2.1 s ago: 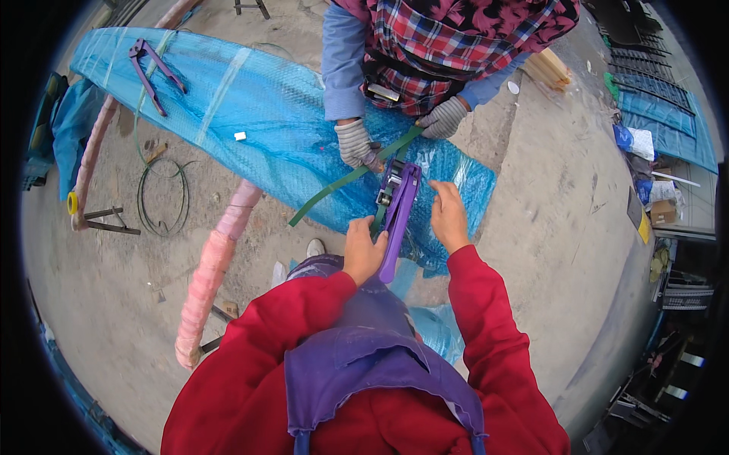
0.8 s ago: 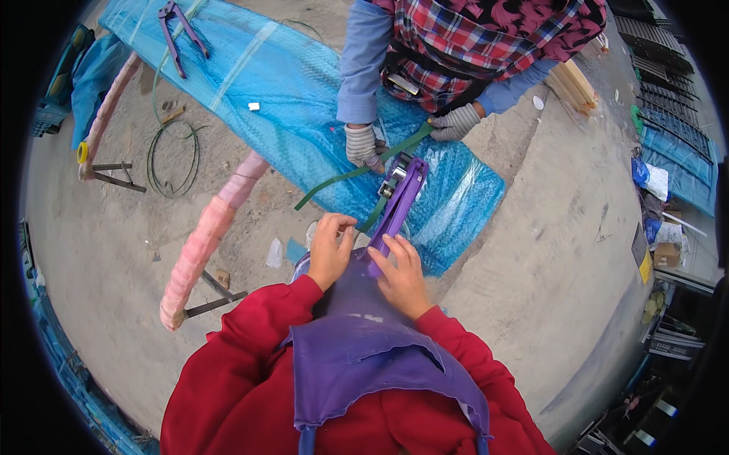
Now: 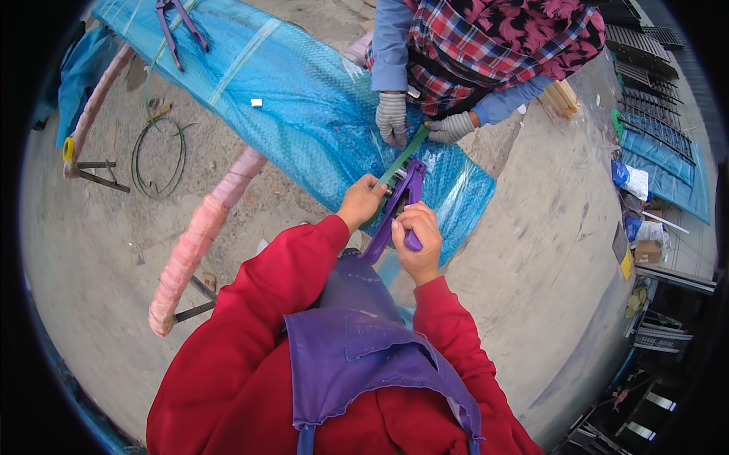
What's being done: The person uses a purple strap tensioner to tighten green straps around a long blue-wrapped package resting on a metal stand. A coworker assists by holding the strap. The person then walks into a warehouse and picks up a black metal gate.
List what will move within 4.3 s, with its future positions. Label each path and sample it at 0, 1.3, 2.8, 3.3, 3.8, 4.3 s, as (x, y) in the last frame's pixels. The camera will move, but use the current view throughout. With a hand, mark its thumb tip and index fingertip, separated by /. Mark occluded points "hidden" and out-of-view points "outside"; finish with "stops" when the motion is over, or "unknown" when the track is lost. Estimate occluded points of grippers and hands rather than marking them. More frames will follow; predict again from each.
purple strap tensioner: (404, 196) (404, 183) (402, 180) (402, 185) (403, 178) (399, 177)
left hand: (384, 185)/(381, 192) (383, 171)/(383, 180) (387, 178)/(388, 166) (388, 177)/(387, 188) stops
right hand: (396, 224)/(405, 230) (418, 202)/(426, 210) (426, 195)/(430, 204) (402, 223)/(409, 226) (447, 165)/(447, 178) (430, 187)/(433, 199)

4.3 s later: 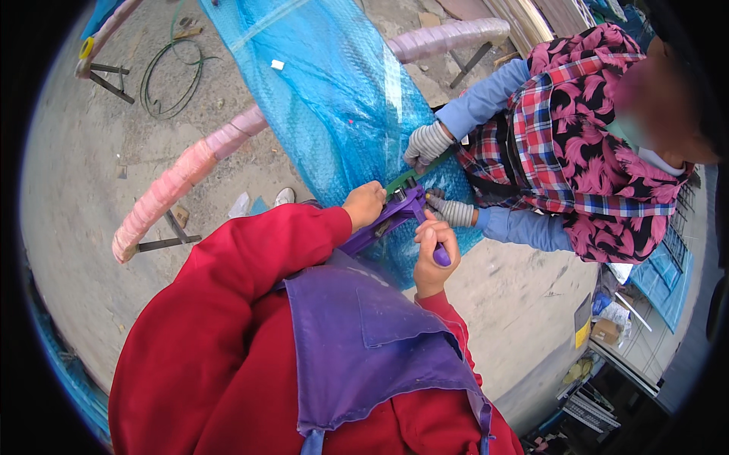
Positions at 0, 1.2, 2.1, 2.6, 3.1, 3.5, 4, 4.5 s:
purple strap tensioner: (401, 207) (386, 224) (398, 220) (403, 211) (405, 209) (406, 211) (406, 210) (400, 215)
green packing strap: (398, 182) (394, 191) (408, 195) (409, 189) (410, 190) (407, 194) (406, 198) (394, 207)
left hand: (383, 190)/(380, 198) (380, 207)/(371, 205) (385, 213)/(376, 215) (389, 206)/(379, 209) (392, 205)/(382, 209) (395, 208)/(385, 212) (389, 213)/(385, 209) (378, 218)/(366, 219)
right hand: (429, 231)/(426, 243) (407, 241)/(407, 253) (420, 256)/(421, 231) (428, 211)/(427, 187) (428, 207)/(426, 187) (430, 206)/(425, 182) stops

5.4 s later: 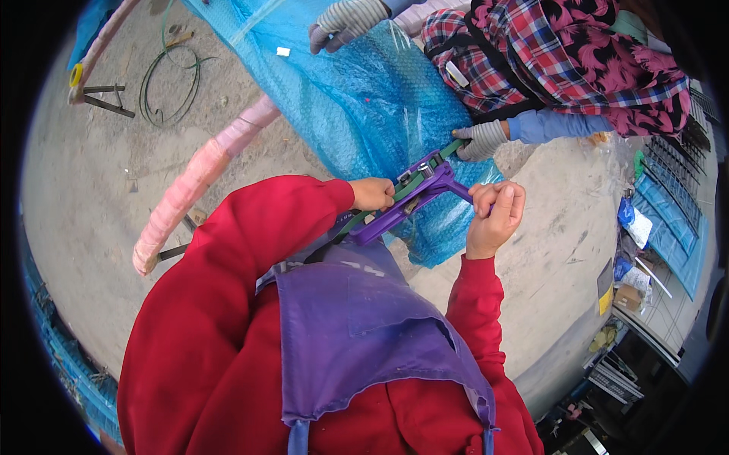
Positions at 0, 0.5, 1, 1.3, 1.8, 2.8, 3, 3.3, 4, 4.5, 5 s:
purple strap tensioner: (421, 185) (426, 188) (428, 188) (426, 186) (424, 182) (422, 170) (427, 170) (423, 171) (426, 170) (421, 169) (425, 165)
green packing strap: (409, 188) (413, 195) (413, 193) (413, 193) (414, 193) (444, 144) (442, 145) (438, 150) (440, 148) (440, 145) (441, 140)
right hand: (509, 188)/(498, 190) (530, 164)/(518, 167) (514, 189)/(503, 188) (436, 228)/(438, 224) (431, 230)/(432, 224) (437, 206)/(436, 199) (527, 140)/(518, 135) (453, 203)/(453, 196) (520, 138)/(513, 133) (421, 205)/(418, 196) (393, 212)/(390, 207)

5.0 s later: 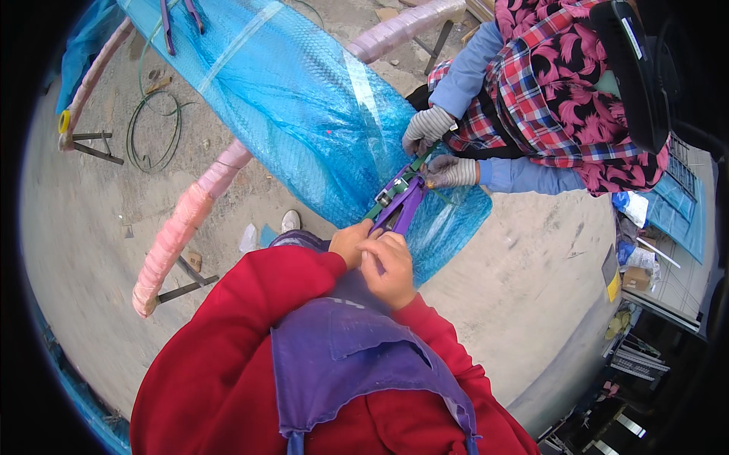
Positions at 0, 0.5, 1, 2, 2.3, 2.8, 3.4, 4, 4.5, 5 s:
purple strap tensioner: (399, 198) (403, 193) (407, 182) (404, 188) (401, 192) (401, 199) stops
left hand: (379, 231)/(367, 234) (381, 229)/(368, 229) (380, 227)/(373, 221) (379, 231)/(372, 226) (375, 234)/(368, 228) (377, 232)/(368, 230) (360, 209)/(372, 223) (381, 204)/(375, 202) (387, 200)/(387, 200) (366, 209)/(356, 215)
right hand: (368, 252)/(364, 249) (378, 245)/(375, 239) (385, 227)/(381, 223) (378, 235)/(375, 230) (371, 241)/(367, 236) (386, 243)/(383, 234) (390, 208)/(381, 195) (380, 204)/(383, 184) (382, 209)/(383, 191) (338, 265)/(342, 254)

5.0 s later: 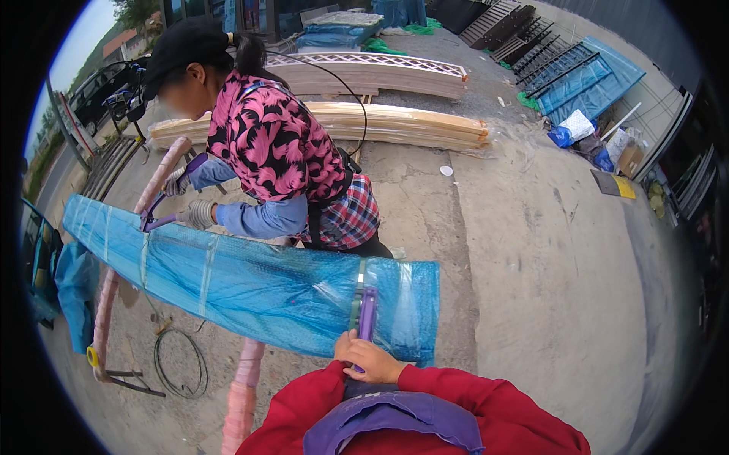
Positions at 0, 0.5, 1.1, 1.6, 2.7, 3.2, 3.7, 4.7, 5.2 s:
green packing strap: (359, 288) (364, 288) (366, 280) (368, 282) (363, 280) (362, 284) (364, 309) stops
left hand: (355, 332)/(355, 341) (368, 339)/(361, 339) (378, 334)/(370, 334) (379, 335)/(373, 335) (374, 336)/(371, 339) stops
right hand: (348, 371)/(345, 362) (351, 357)/(347, 355) (355, 352)/(350, 351) (356, 354)/(351, 353) (353, 356)/(347, 354) (353, 354)/(347, 353) (352, 354)/(347, 354) (352, 354)/(346, 353) (349, 315)/(344, 315)

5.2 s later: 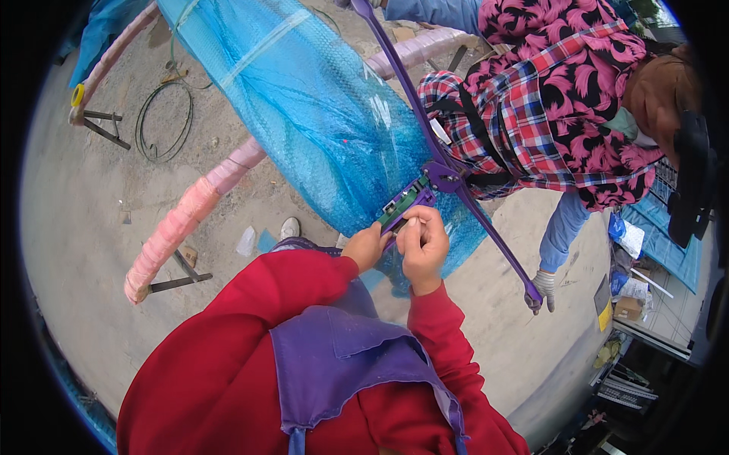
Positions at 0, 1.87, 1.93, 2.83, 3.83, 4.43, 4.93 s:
left hand: (389, 235)/(378, 235) (383, 233)/(371, 230) (382, 233)/(370, 230) (381, 231)/(370, 226) (383, 226)/(375, 218) (377, 227)/(367, 219) (370, 220)/(366, 208)
right hand: (413, 222)/(408, 217) (352, 269)/(351, 263) (352, 270)/(351, 263) (355, 255)/(360, 247) (454, 245)/(456, 237) (401, 242)/(391, 239) (384, 223)/(384, 224)

